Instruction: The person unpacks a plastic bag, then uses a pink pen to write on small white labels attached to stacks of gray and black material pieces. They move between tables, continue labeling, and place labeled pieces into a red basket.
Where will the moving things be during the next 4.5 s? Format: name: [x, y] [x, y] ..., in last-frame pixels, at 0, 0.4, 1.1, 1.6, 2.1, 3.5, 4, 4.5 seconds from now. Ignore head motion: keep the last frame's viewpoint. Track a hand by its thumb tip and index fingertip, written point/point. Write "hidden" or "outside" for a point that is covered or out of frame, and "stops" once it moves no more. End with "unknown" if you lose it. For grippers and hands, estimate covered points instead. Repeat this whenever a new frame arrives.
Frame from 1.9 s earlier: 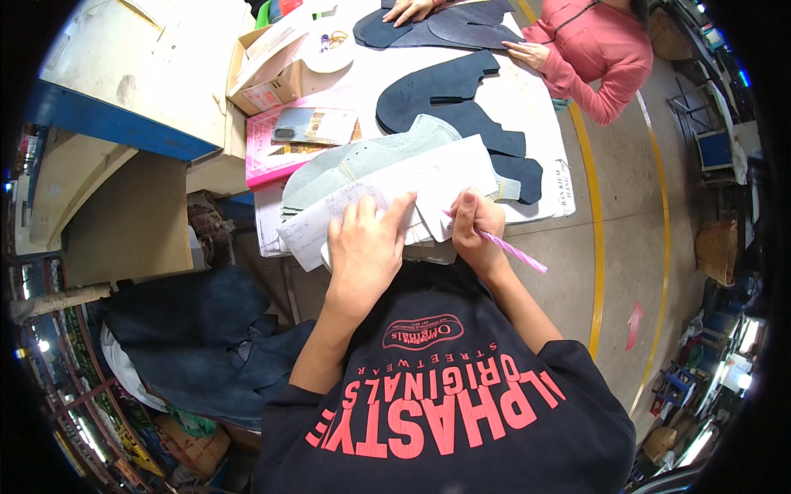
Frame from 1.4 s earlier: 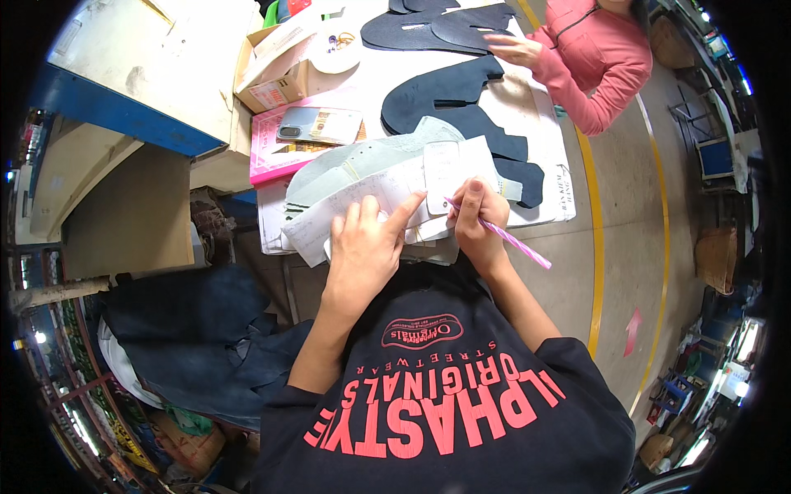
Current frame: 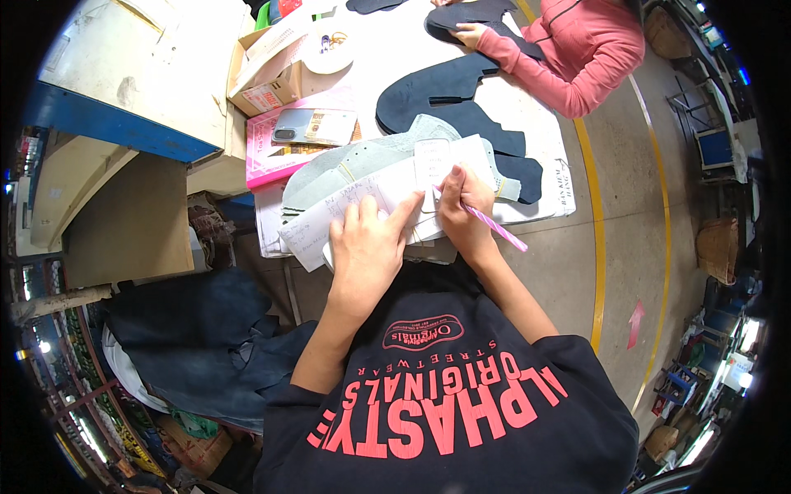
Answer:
pink striped pen: [482, 219] [490, 216] [491, 203] [480, 207] [482, 206] [482, 224] [495, 220] [486, 220]

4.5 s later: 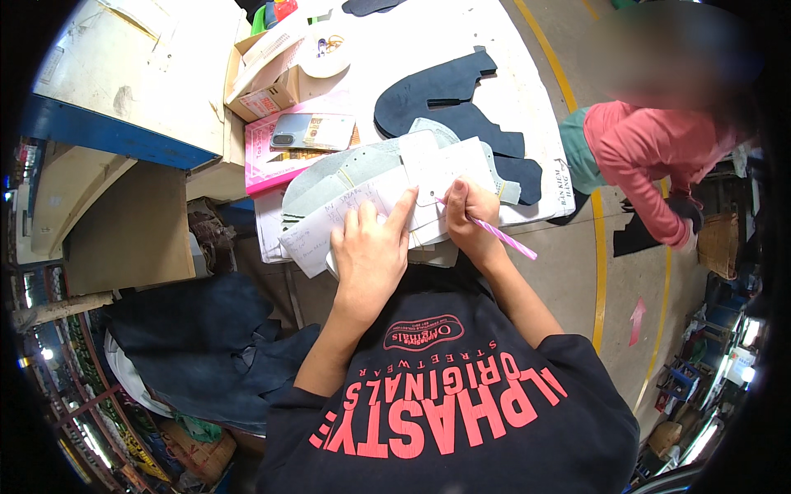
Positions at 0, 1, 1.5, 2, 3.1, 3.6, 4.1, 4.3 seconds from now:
pink striped pen: [487, 227] [491, 227] [487, 241] [430, 222] [546, 226] [551, 219] [550, 207] [551, 210]
long white paper form: [387, 203] [387, 203] [387, 203] [383, 202] [363, 183] stops
white label with handwriting: [423, 169] [423, 169] [423, 169] [423, 169] [519, 179] [516, 187] [519, 177] [518, 179]
stack of white labels: [332, 262] [332, 262] hidden hidden [408, 262] [415, 186] [412, 181] [412, 178]
left hand: [397, 228]/[411, 189] [399, 226]/[411, 189] [400, 228]/[401, 180] [378, 252]/[351, 181] [491, 258]/[493, 250] [476, 188]/[474, 190] stops
right hand: [452, 181]/[450, 202] [459, 178]/[454, 200] [448, 178]/[459, 181] [415, 199]/[447, 166] [528, 208]/[537, 174] [531, 207]/[529, 174] [532, 196]/[527, 167] [531, 197]/[526, 168]

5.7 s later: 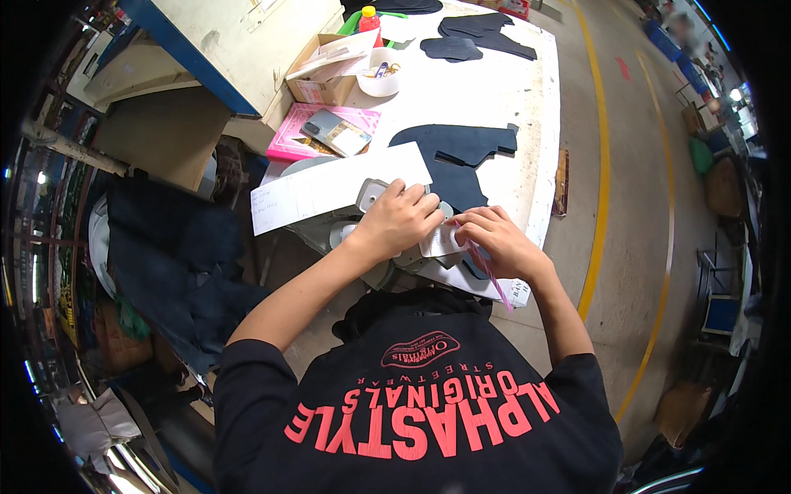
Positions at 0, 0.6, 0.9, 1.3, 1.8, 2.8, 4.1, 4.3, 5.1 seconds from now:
pink striped pen: [486, 267] [528, 267] [513, 263] [522, 286] [449, 271] [442, 269] [484, 271] [523, 281] [357, 362]
long white paper form: [340, 185] [345, 182] [360, 195] [389, 237] [392, 237] [391, 240] [391, 238] [393, 241] [322, 403]
stack of white labels: [374, 196] [343, 231] [324, 251] [305, 274] [337, 283] [337, 285] [337, 285] [341, 288] [340, 449]
left hand: [427, 222]/[427, 218] [329, 215]/[310, 160] [340, 233]/[317, 176] [390, 278]/[368, 218] [401, 267]/[403, 240] [401, 267]/[405, 243] [405, 271]/[407, 245] [405, 270]/[403, 256] [333, 418]/[330, 426]
right hand: [475, 250]/[461, 240] [501, 217]/[488, 219] [497, 219]/[477, 212] [491, 226]/[476, 233] [420, 226]/[425, 240] [418, 222]/[422, 242] [468, 231]/[451, 251] [521, 244]/[496, 268] [334, 376]/[309, 363]

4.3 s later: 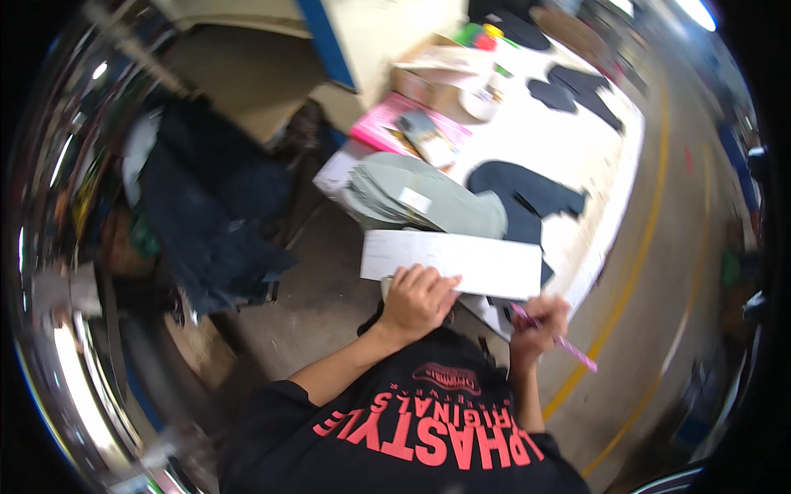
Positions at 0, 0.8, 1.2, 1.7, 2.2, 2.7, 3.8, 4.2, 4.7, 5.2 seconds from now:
pink striped pen: [556, 340] [383, 366] [292, 457] [241, 478] outside outside outside outside outside outside
long white paper form: [452, 262] [344, 345] [314, 449] [291, 481] outside outside outside outside outside outside
stack of white labels: [388, 289] [318, 436] outside outside outside hidden hidden hidden hidden hidden
left hand: [454, 293]/[458, 279] [326, 406]/[322, 413] [321, 491]/[319, 492] outside outside outside outside outside outside unknown
right hand: [567, 307]/[536, 320] [354, 372]/[330, 350] [305, 469]/[275, 461] [257, 486]/[259, 492] outside outside outside outside outside outside

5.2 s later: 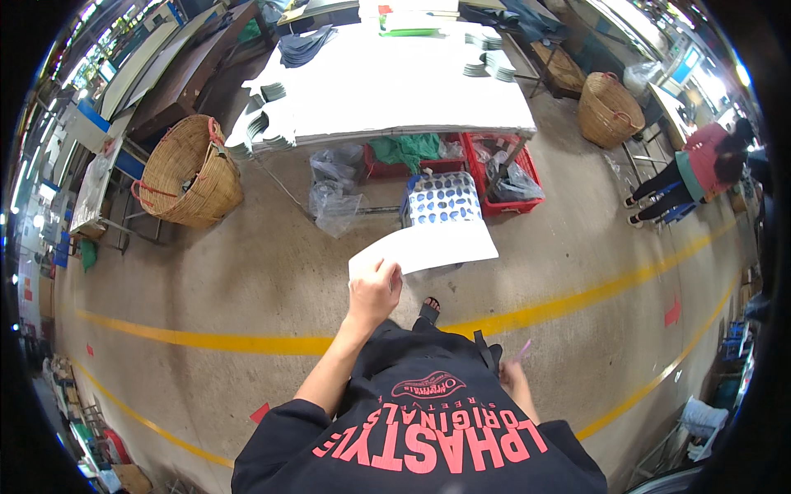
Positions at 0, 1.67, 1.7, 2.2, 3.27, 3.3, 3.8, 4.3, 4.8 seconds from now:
pink striped pen: [522, 353] [426, 148] [426, 148] [443, 135] [466, 127] [466, 127] [465, 126] [463, 130] [460, 132]
long white paper form: [425, 247] [407, 125] stops
left hand: [395, 276]/[394, 273] [245, 134]/[251, 154] [246, 134]/[253, 154] [254, 129]/[241, 126] [389, 140]/[387, 135] stops
right hand: [504, 360]/[500, 365] [421, 137]/[421, 132] [422, 136]/[421, 130] [440, 125]/[441, 116] [455, 108]/[452, 119] stops

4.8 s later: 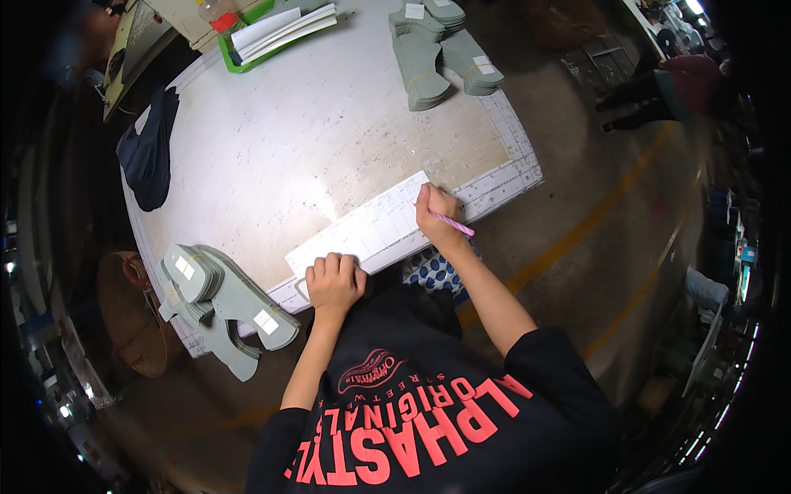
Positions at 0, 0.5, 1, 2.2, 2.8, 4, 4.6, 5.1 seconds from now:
pink striped pen: [445, 220] [466, 204] [464, 219] [412, 278] [374, 290] [428, 255] [429, 251] [413, 288]
stack of white labels: [304, 289] [304, 285] hidden [328, 313] [352, 305] [343, 289] [350, 286] [352, 296]
small pink clip: hidden hidden hidden [322, 292] [344, 284] [439, 188] stops
blank white label: hidden hidden hidden hidden hidden hidden [386, 249] [374, 277]
left hand: [353, 267]/[348, 267] [352, 265]/[345, 263] [337, 270]/[331, 268] [321, 289]/[323, 271] [343, 275]/[350, 261] [342, 273]/[342, 259] [346, 274]/[342, 262] [356, 271]/[354, 263]
right hand: [421, 186]/[422, 199] [439, 174]/[431, 196] [437, 178]/[429, 185] [370, 258]/[376, 245] [347, 278]/[348, 269] [394, 228]/[407, 212] [388, 242]/[397, 241] [373, 272]/[386, 266]

